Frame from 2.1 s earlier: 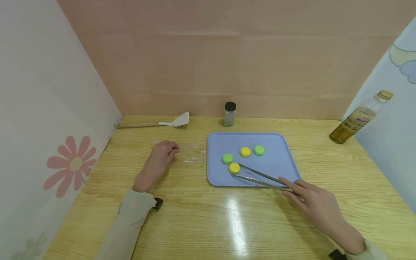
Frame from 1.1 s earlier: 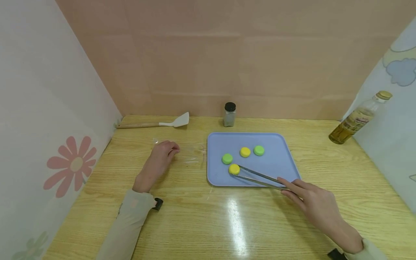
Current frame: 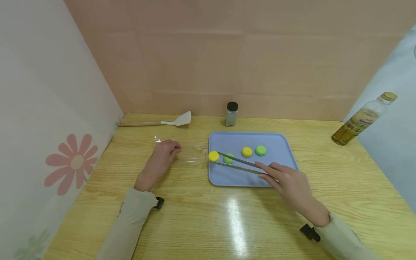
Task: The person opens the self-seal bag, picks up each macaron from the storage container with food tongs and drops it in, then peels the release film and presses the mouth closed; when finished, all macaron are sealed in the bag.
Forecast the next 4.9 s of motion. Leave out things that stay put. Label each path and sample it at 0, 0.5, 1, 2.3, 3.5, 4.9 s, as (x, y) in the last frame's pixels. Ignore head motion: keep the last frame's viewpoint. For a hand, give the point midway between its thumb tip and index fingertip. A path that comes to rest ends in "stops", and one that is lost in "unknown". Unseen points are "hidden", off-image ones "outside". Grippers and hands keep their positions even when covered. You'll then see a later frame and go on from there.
metal food tongs: (242, 165) (231, 162) (218, 161) (204, 159) (241, 163) (282, 172)
yellow macaron: (213, 156) (203, 155) (190, 157) (176, 159) stops
right hand: (261, 172) (248, 168) (234, 165) (217, 163) (261, 169) (306, 186)

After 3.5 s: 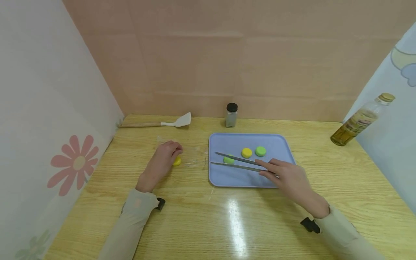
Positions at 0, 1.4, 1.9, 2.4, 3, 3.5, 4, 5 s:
metal food tongs: (241, 163) (281, 173) (278, 170) (272, 165) (272, 165) (272, 164) (262, 166) (233, 167)
yellow macaron: (246, 153) (246, 153) (246, 153) (246, 153) (247, 153) (246, 153) (234, 154) (204, 160)
right hand: (261, 170) (305, 186) (299, 183) (293, 177) (292, 176) (294, 176) (284, 177) (247, 173)

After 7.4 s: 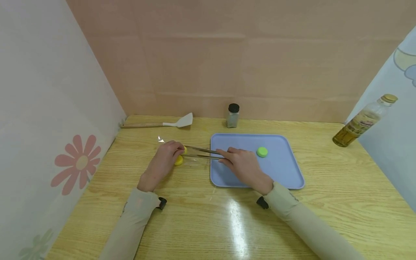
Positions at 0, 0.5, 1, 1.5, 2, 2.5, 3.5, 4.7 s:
metal food tongs: (208, 155) (217, 157) (236, 161) (259, 169) (269, 175) (264, 174) (256, 170) (255, 168)
right hand: (220, 158) (232, 162) (256, 169) (282, 180) (293, 187) (286, 185) (275, 178) (274, 178)

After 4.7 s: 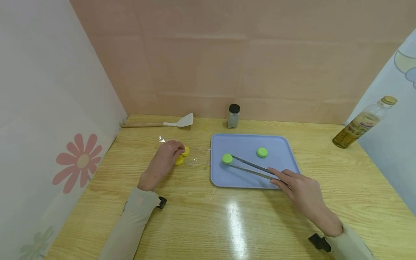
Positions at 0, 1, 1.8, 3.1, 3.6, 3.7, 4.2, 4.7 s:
metal food tongs: (255, 168) (232, 164) (218, 163) (220, 163) (240, 166) (246, 167) (271, 173) (288, 176)
green macaron: (228, 158) (204, 157) (191, 159) stops
right hand: (274, 178) (247, 172) (232, 166) (239, 169) (260, 175) (266, 176) (294, 187) (312, 192)

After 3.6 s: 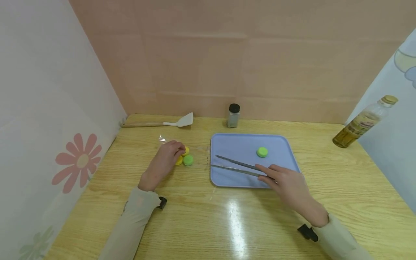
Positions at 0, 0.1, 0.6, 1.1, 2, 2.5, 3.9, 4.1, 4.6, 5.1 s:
metal food tongs: (240, 166) (246, 167) (271, 173) (288, 175) (295, 171) (289, 166) (276, 165) (267, 165) (244, 164) (231, 162)
green macaron: (262, 152) (262, 152) (262, 152) (262, 152) (262, 152) (262, 152) (248, 153) (239, 154) (217, 157) (205, 156)
right hand: (260, 175) (266, 176) (294, 187) (312, 191) (317, 185) (309, 179) (297, 177) (288, 176) (261, 171) (246, 167)

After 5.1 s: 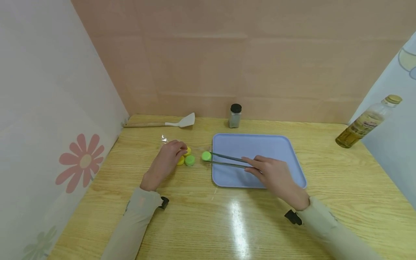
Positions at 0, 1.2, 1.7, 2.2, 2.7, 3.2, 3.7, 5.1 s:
metal food tongs: (233, 162) (220, 156) (223, 158) (235, 160) (273, 162) (316, 164) (331, 166) (328, 168)
green macaron: (207, 156) (196, 151) stops
right hand: (248, 167) (233, 161) (237, 162) (253, 168) (298, 176) (340, 181) (356, 182) (347, 181)

